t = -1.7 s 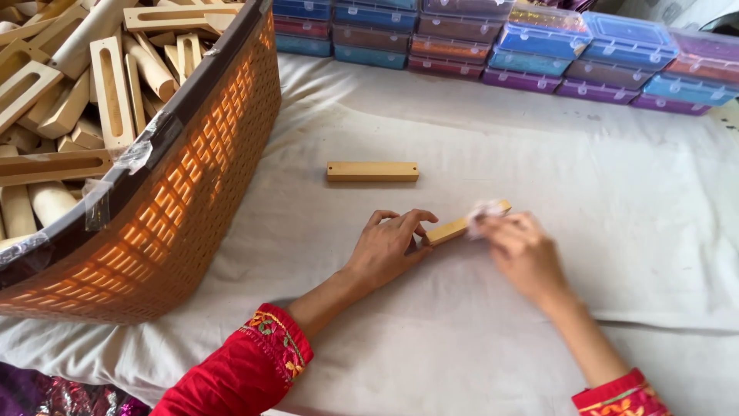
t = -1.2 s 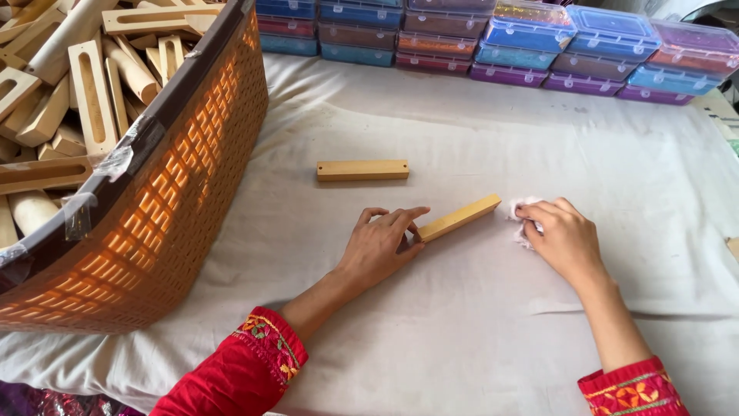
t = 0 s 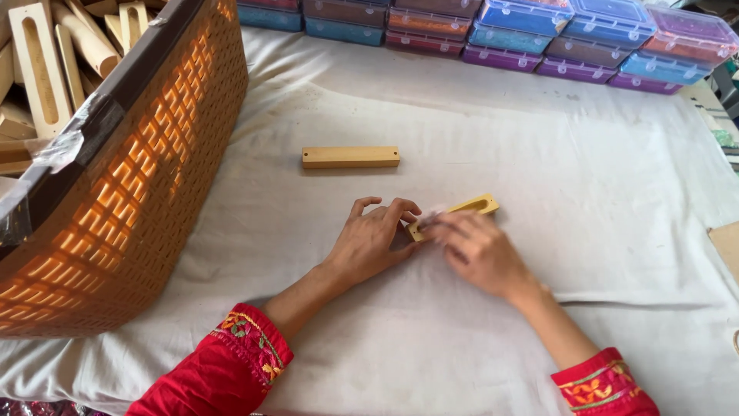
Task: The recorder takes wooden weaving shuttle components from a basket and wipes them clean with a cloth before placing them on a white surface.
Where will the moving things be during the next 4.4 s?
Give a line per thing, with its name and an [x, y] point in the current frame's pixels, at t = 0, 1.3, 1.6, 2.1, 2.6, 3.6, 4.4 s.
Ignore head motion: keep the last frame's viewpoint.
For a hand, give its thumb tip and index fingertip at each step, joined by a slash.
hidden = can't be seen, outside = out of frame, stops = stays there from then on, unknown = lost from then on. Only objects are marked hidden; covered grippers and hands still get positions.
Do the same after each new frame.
slotted wooden shuttle piece: [453, 216] [456, 216] [453, 220] [555, 166] [552, 196] stops
slotted wooden shuttle piece: [351, 156] [351, 156] [351, 156] [351, 156] [437, 210] [429, 232] [449, 220]
small white wiping cloth: [433, 220] [438, 219] [466, 222] [585, 183] [495, 197] [430, 228] [426, 229]
left hand: [417, 245]/[413, 212] [416, 244]/[416, 212] [414, 243]/[414, 213] [335, 174]/[327, 139] [394, 235]/[389, 215] [414, 246]/[417, 208] [405, 241]/[397, 220]
right hand: [444, 250]/[430, 233] [451, 236]/[435, 211] [457, 238]/[446, 207] [582, 191]/[587, 174] [485, 211]/[493, 192] [455, 242]/[439, 224] [436, 251]/[422, 228]

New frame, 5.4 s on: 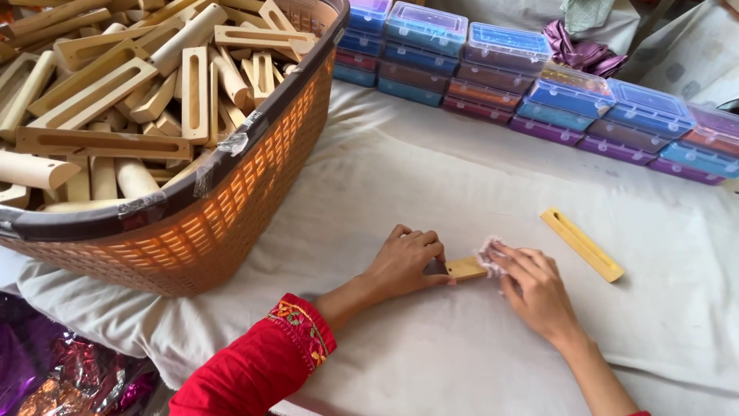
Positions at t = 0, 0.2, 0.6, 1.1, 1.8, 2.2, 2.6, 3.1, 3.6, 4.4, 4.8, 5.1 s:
small white wiping cloth: [491, 258] [462, 275] [499, 263] [483, 265] [496, 272] [461, 272] [504, 258] [519, 259] [521, 250] [471, 267] [516, 254] [484, 261]
left hand: [455, 287]/[437, 264] [449, 285]/[436, 267] [455, 296]/[443, 274] [463, 297]/[451, 273] [460, 291]/[445, 268] [456, 289]/[445, 261] stops
right hand: [506, 277]/[496, 255] [462, 299]/[459, 270] [504, 274]/[497, 254] [490, 282]/[477, 262] [499, 278]/[489, 255] [478, 291]/[461, 263] [521, 272]/[505, 249] [530, 270]/[511, 250] [540, 263]/[514, 242] [494, 275]/[472, 259] [534, 263]/[516, 255] [507, 276]/[479, 262]

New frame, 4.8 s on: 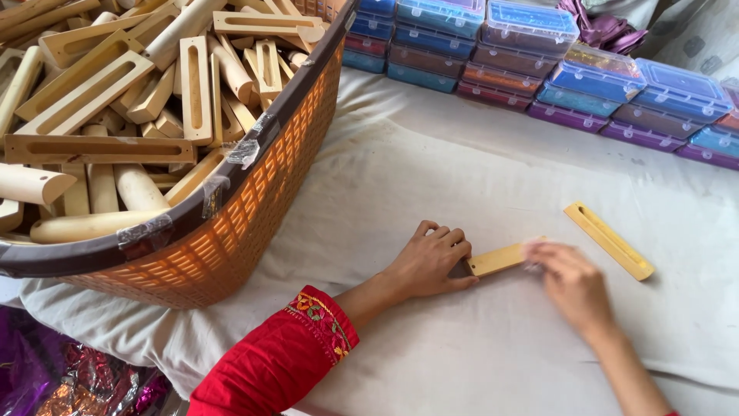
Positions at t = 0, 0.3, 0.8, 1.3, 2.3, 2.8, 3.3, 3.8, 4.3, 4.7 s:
small white wiping cloth: [533, 252] [500, 259] [502, 256] [502, 258] [502, 254] [518, 248] [523, 245] [533, 245] [528, 250] [520, 246]
left hand: [474, 281]/[462, 257] [474, 282]/[461, 256] [474, 282]/[460, 257] [471, 282]/[459, 258] [471, 281]/[459, 256] [471, 282]/[458, 257] [475, 280]/[458, 258] [469, 265]/[462, 255] [473, 269]/[469, 250] [470, 270]/[476, 250]
right hand: [553, 262]/[534, 253] [525, 276]/[495, 261] [524, 274]/[495, 264] [521, 277]/[497, 263] [519, 270]/[495, 259] [537, 267]/[509, 254] [539, 265]/[514, 249] [544, 258]/[524, 242] [535, 264]/[518, 244] [539, 261]/[519, 248]

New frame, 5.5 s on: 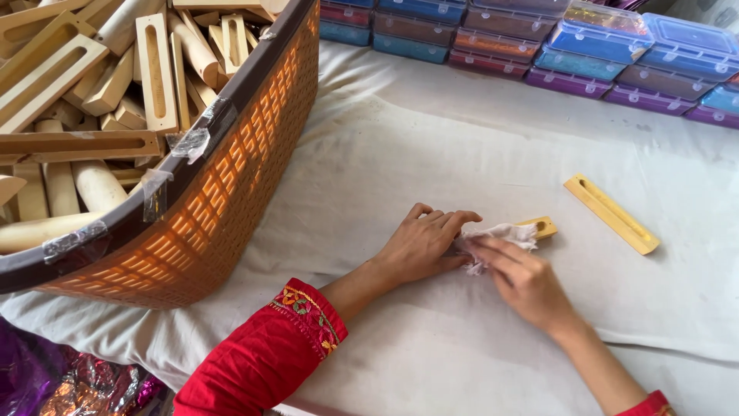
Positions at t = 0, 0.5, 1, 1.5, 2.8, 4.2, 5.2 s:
small white wiping cloth: [497, 242] [495, 239] [500, 239] [517, 233] [503, 235] [519, 230] [541, 226]
left hand: [469, 259]/[477, 218] [469, 256]/[473, 220] [473, 256]/[473, 219] [473, 262]/[464, 234] [463, 248]/[464, 228] [464, 251]/[475, 222] [459, 254]/[492, 232]
right hand: [488, 265]/[469, 245] [498, 257]/[478, 239] [497, 254]/[490, 239] [505, 257]/[491, 237] [508, 251]/[491, 230] [524, 249]/[493, 234] [545, 238]/[530, 227]

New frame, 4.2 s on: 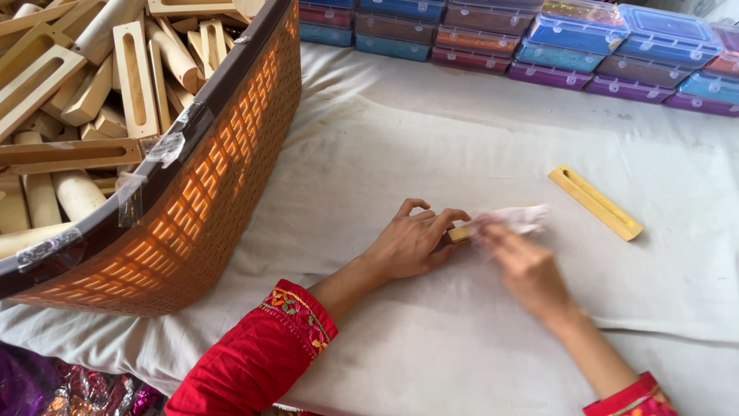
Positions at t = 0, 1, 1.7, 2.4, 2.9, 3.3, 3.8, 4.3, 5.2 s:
slotted wooden shuttle piece: [488, 226] [503, 233] [501, 241] [497, 229] [488, 225] [495, 220] [500, 231] [497, 230] [504, 229]
small white wiping cloth: [508, 222] [533, 217] [535, 228] [523, 218] [515, 219] [542, 212] [526, 225] [531, 218] [540, 216]
left hand: [454, 244]/[464, 215] [450, 248]/[481, 224] [464, 256]/[457, 237] [462, 242]/[452, 225] [454, 238]/[461, 207] [456, 237]/[455, 216] [461, 258]/[460, 241] [459, 252]/[464, 225] [466, 254]/[456, 231]
right hand: [514, 240]/[483, 227] [535, 229]/[519, 219] [515, 250]/[506, 238] [535, 229]/[521, 215] [515, 239]/[501, 227] [545, 231]/[532, 217] [523, 241]/[513, 227] [530, 235]/[521, 218] [544, 228]/[529, 210]

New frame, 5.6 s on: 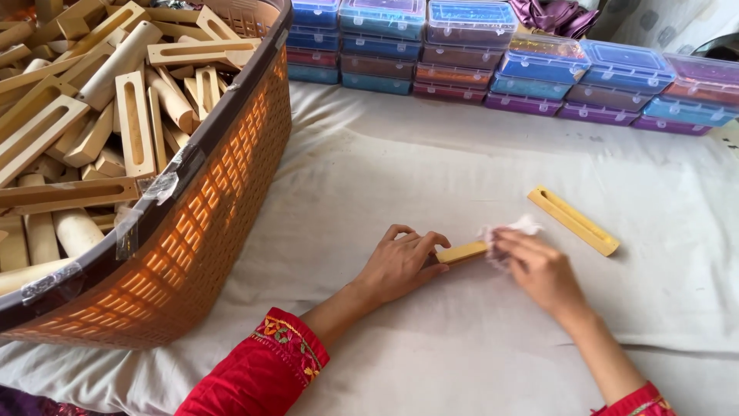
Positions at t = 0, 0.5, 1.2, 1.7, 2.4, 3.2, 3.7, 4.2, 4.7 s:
slotted wooden shuttle piece: [573, 221] [573, 221] [573, 221] [573, 221] [557, 219] [515, 219] [475, 241] stops
small white wiping cloth: [508, 239] [502, 229] [477, 243] [622, 224] [719, 255] stops
left hand: [447, 266]/[442, 244] [440, 257]/[434, 244] [436, 274]/[429, 252] [426, 266]/[424, 244] [427, 256]/[428, 234] [434, 262]/[432, 215] [432, 258]/[422, 204] [431, 263]/[417, 203] [431, 262]/[420, 210]
right hand: [512, 253]/[498, 244] [510, 253]/[494, 234] [463, 272]/[452, 254] [611, 236]/[598, 218] [563, 236]/[570, 218] [527, 238]/[526, 216] [502, 260]/[502, 226] [507, 266]/[507, 228] [511, 268]/[508, 232]

